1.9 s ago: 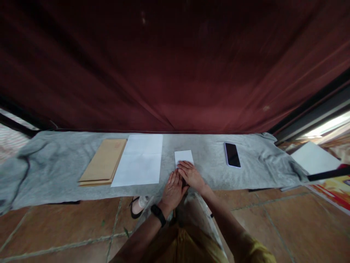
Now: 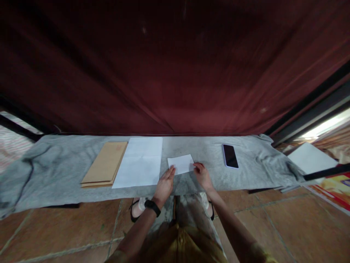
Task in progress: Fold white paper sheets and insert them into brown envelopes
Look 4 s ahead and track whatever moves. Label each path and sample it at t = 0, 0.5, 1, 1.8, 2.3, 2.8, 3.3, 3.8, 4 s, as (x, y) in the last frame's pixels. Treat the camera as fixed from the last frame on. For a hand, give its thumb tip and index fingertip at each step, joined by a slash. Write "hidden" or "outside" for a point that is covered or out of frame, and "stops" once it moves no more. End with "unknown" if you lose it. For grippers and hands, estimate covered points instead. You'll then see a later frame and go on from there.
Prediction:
brown envelope: (105, 162) (105, 162) (105, 162) (105, 162) (105, 162) (105, 162) (108, 162) (98, 160) (76, 159)
left hand: (170, 178)/(176, 169) (177, 179)/(178, 169) (180, 183)/(175, 171) (178, 172)/(177, 162) (176, 174)/(174, 163) (138, 167)/(130, 159) (108, 173)/(90, 170) (91, 169)/(84, 173) (77, 166)/(70, 171)
right hand: (195, 169)/(192, 166) (183, 176)/(182, 169) (187, 180)/(189, 168) (182, 171)/(180, 163) (185, 170)/(185, 161) stops

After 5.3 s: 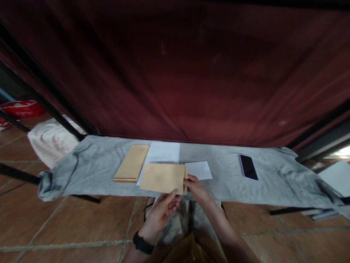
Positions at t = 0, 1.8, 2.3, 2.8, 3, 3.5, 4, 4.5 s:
brown envelope: (164, 178) (172, 185) (172, 184) (172, 181) (170, 179) (167, 178) stops
left hand: (177, 194)/(175, 198) (178, 197)/(184, 174) (175, 196)/(181, 171) (174, 193)/(181, 169) (172, 190)/(177, 166) (168, 189)/(173, 165) stops

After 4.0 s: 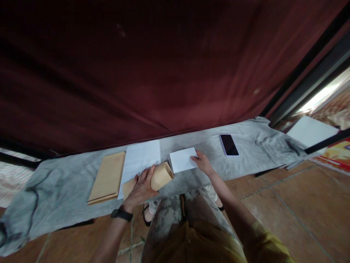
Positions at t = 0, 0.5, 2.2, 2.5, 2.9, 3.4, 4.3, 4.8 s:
folded white paper: (180, 165) (179, 166) (181, 172) (184, 173) (188, 173) (183, 175) hidden hidden
brown envelope: (149, 182) (149, 182) (154, 180) (155, 178) (157, 176) (160, 179) (161, 179) (161, 176)
left hand: (155, 192)/(154, 166) (155, 194)/(154, 167) (160, 193)/(164, 166) (160, 186)/(169, 165) (162, 182)/(175, 164) (163, 190)/(169, 166) (163, 192)/(170, 167) (163, 187)/(171, 165)

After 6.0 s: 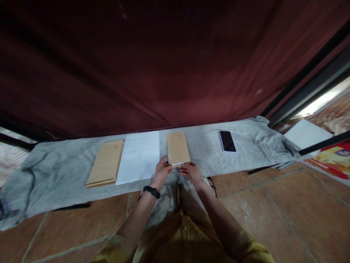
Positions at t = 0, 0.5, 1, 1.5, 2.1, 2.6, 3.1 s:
left hand: (174, 166)/(167, 157) (174, 167)/(172, 159) (171, 167)/(170, 161) (172, 167)/(176, 165) (171, 167)/(175, 162) (175, 175)/(178, 165) (177, 176)/(177, 166)
right hand: (182, 164)/(183, 165) (185, 164)/(184, 168) (184, 171)/(180, 164) (184, 166)/(181, 165) (184, 164)/(182, 163) (180, 171)/(175, 165) (182, 173)/(178, 165)

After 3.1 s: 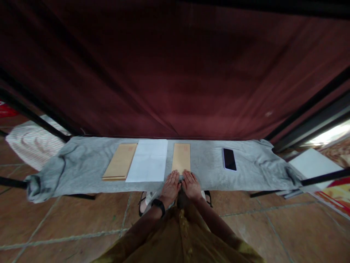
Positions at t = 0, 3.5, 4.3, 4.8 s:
brown envelope: (182, 159) (188, 160) (203, 156) (203, 160)
left hand: (179, 184)/(180, 174) (185, 172)/(183, 176) (202, 169)/(199, 171) (199, 174)/(198, 170)
right hand: (184, 182)/(182, 173) (191, 182)/(192, 173) (215, 168)/(213, 167) (214, 172)/(213, 170)

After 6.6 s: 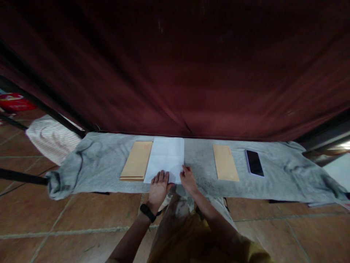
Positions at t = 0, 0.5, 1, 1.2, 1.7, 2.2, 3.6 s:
left hand: (170, 184)/(168, 174) (171, 183)/(168, 173) (172, 183)/(168, 173) (172, 183)/(169, 173) (173, 183)/(168, 173) (170, 182)/(168, 173) (169, 179)/(166, 181)

